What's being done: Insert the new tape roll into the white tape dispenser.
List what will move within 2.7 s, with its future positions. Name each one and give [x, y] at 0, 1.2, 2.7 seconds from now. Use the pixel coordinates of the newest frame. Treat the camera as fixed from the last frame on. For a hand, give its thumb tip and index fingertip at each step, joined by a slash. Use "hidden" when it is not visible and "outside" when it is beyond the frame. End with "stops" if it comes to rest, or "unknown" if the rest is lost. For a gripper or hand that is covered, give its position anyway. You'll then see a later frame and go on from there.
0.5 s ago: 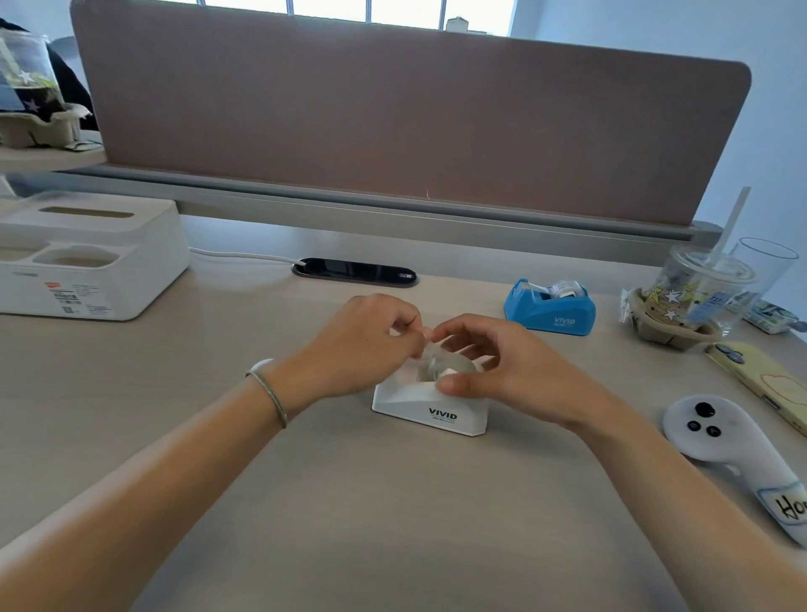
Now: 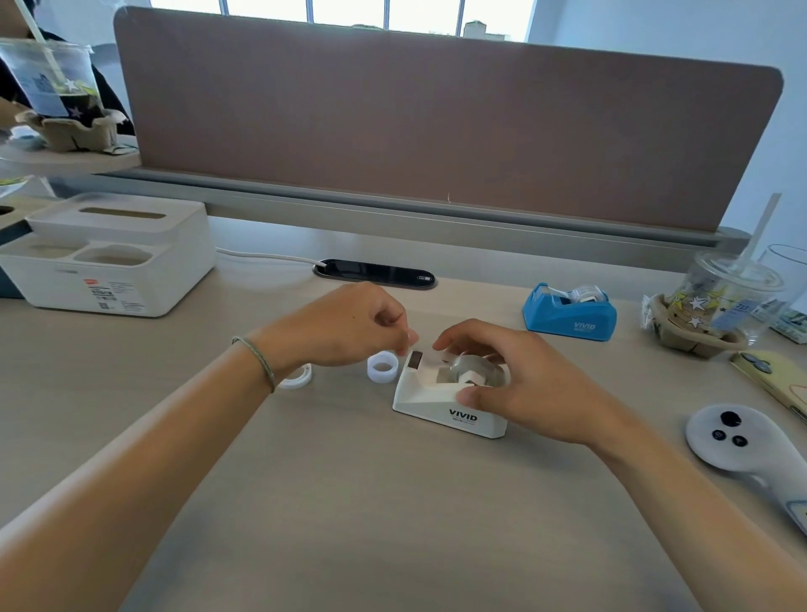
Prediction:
white tape dispenser: [450, 401] [450, 403] [584, 351]
clear tape roll: [475, 371] [475, 371] [601, 326]
left hand: [419, 334]/[401, 356] [404, 358]/[393, 350] [570, 344]/[550, 316]
right hand: [457, 392]/[438, 348] [456, 396]/[435, 328] [609, 357]/[616, 314]

